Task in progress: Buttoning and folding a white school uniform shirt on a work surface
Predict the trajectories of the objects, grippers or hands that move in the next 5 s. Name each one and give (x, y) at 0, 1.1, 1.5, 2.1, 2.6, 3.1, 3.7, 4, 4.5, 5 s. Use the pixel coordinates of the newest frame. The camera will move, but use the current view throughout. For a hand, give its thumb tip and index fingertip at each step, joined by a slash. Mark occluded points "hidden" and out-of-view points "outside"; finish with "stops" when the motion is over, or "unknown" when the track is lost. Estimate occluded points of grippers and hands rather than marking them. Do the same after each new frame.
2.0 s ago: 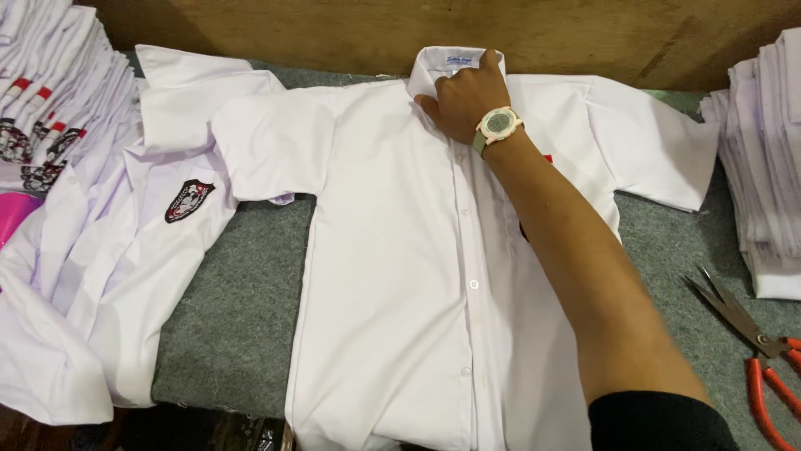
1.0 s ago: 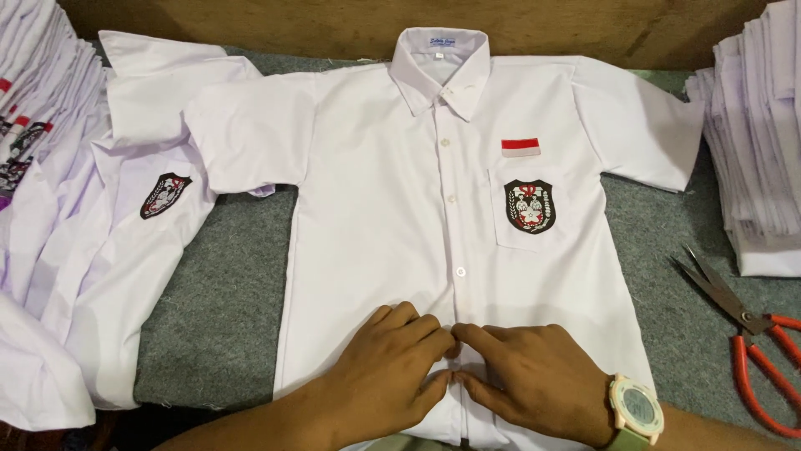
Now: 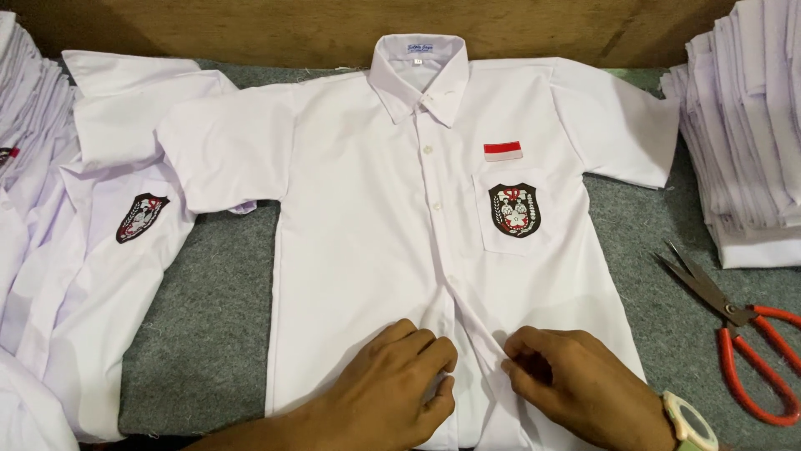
left hand: (450, 381)/(446, 372) (454, 377)/(456, 375) (456, 376)/(453, 370) (460, 372)/(446, 363) (456, 367)/(440, 365) (456, 384)/(458, 366) (466, 372)/(460, 371) (452, 366)/(454, 364) (458, 385)/(459, 380) (452, 377)/(461, 375)
right hand: (504, 371)/(509, 367) (472, 374)/(465, 373) (469, 381)/(461, 369) (460, 384)/(457, 373) (459, 382)/(458, 378) (462, 376)/(462, 376) (464, 374)/(458, 372) (458, 390)/(458, 370) (461, 385)/(451, 381) (460, 379)/(456, 379)

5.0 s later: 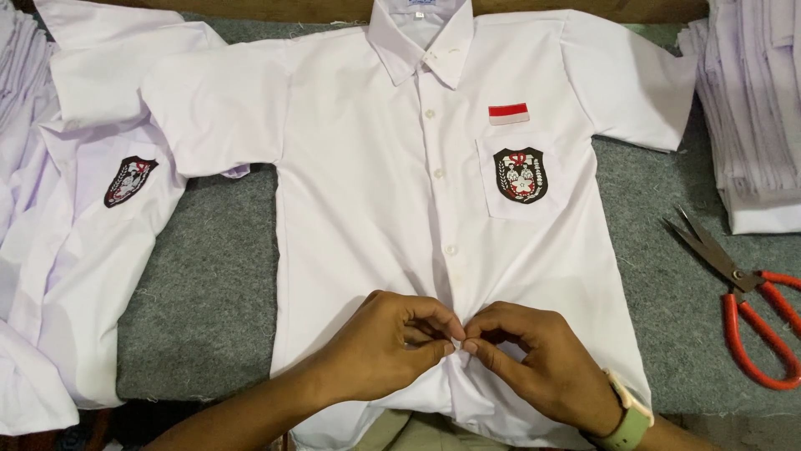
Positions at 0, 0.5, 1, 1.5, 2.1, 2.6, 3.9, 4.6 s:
white short-sleeved school uniform shirt: (447, 218) (445, 218) (447, 220) (449, 225) (447, 217) (448, 215) (450, 199) (449, 185)
left hand: (456, 343)/(465, 342) (455, 336)/(441, 308) (458, 341)/(445, 312) (303, 394)/(262, 367) (298, 419)/(298, 402) (278, 402)/(299, 411) (306, 9)/(268, 1) (220, 12)/outside
right hand: (464, 346)/(460, 345) (456, 359)/(458, 334) (470, 345)/(463, 349) (609, 397)/(644, 359) (635, 417)/(675, 383) (609, 417)/(662, 379) outside outside

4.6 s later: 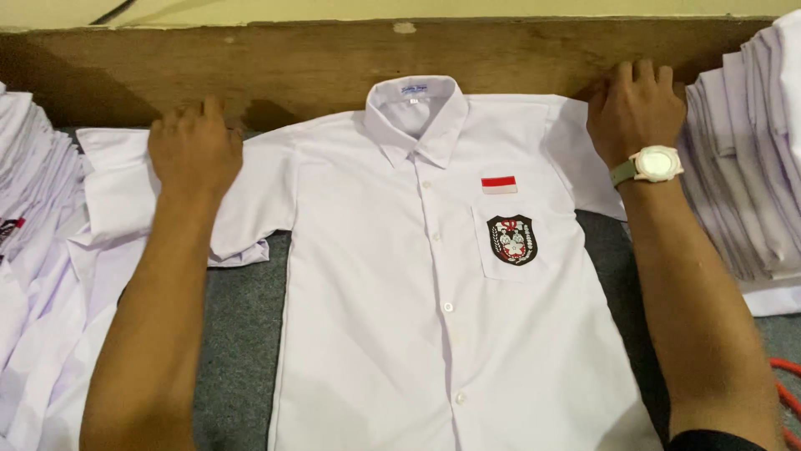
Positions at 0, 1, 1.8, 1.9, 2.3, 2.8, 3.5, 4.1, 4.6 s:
left hand: (233, 130)/(213, 114) (364, 169)/(347, 147) (279, 138)/(254, 123) (270, 135)/(250, 110) (418, 219)/(400, 181) (484, 344)/(491, 292) unknown
right hand: (601, 86)/(620, 85) (450, 202)/(446, 176) (568, 144)/(577, 128) (568, 144)/(580, 129) (452, 204)/(463, 179) (455, 215)/(449, 184) (543, 371)/(538, 305) (412, 320)/(383, 279) (378, 304)/(350, 264)

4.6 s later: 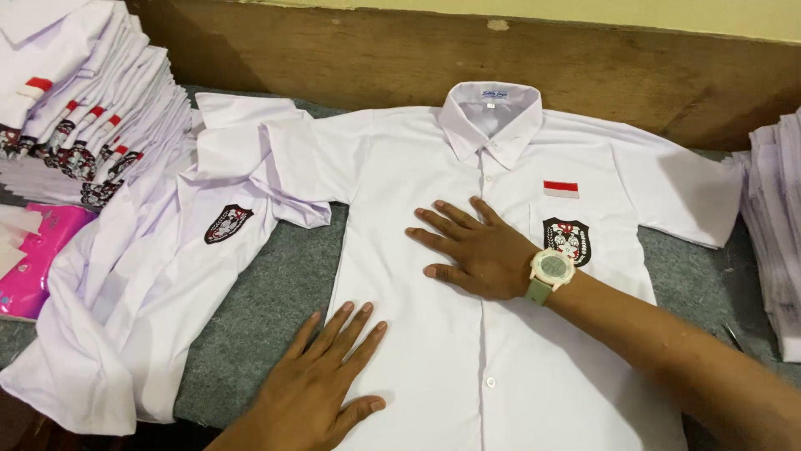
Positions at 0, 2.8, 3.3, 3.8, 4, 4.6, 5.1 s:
right hand: (428, 272)/(408, 232) (326, 240)/(343, 231) (329, 232)/(330, 214) (364, 198)/(356, 169) (364, 197)/(363, 157) (372, 191)/(370, 158) (388, 167)/(392, 138)

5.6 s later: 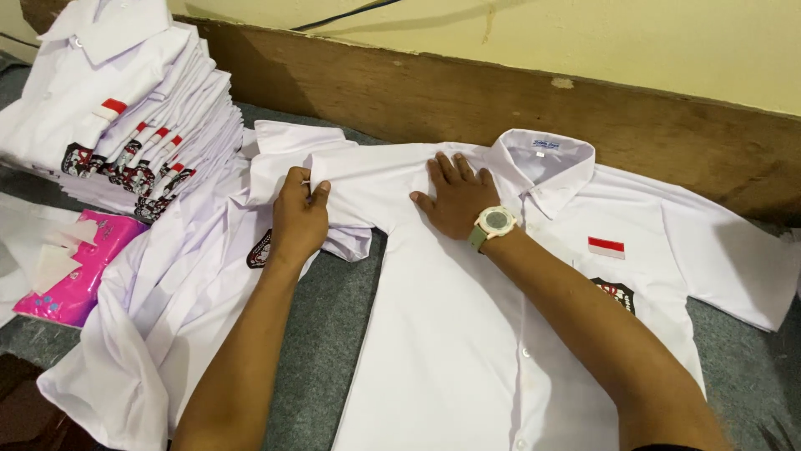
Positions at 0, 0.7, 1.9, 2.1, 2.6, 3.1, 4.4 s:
left hand: (321, 185)/(319, 182) (325, 208)/(325, 224) (337, 198)/(326, 149) (335, 200)/(323, 150) (322, 180)/(306, 139) (496, 175)/(467, 140) outside
right hand: (418, 194)/(431, 164) (416, 197)/(411, 175) (410, 193)/(414, 169) (420, 183)/(428, 160) (428, 182)/(426, 168) (592, 214)/(591, 187) (553, 246)/(551, 230)

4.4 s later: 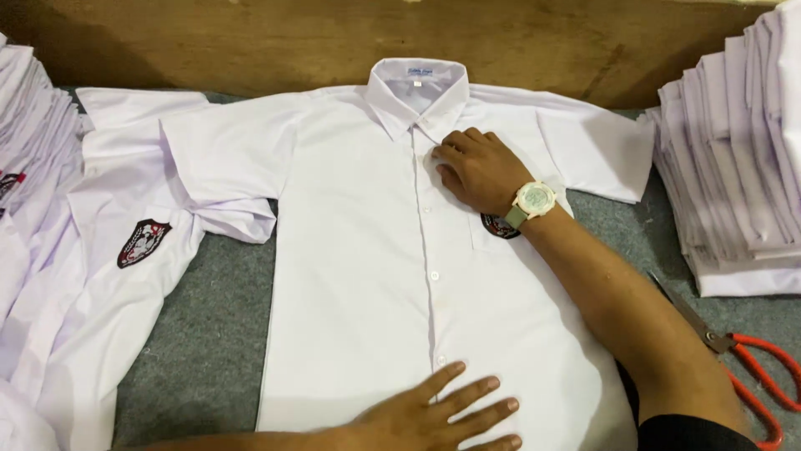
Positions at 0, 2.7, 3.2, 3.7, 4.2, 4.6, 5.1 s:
left hand: (478, 448)/(517, 438) (473, 403)/(499, 390) (388, 102)/(391, 96) (385, 94)/(377, 91) (379, 98)/(376, 93) (379, 94)/(379, 85) (397, 85)/(393, 62)
right hand: (441, 171)/(437, 156) (414, 55)/(429, 65) (455, 95)/(448, 78) (456, 91)/(450, 84) (448, 95)/(448, 86) (456, 95)/(458, 90) (447, 93)/(456, 77)

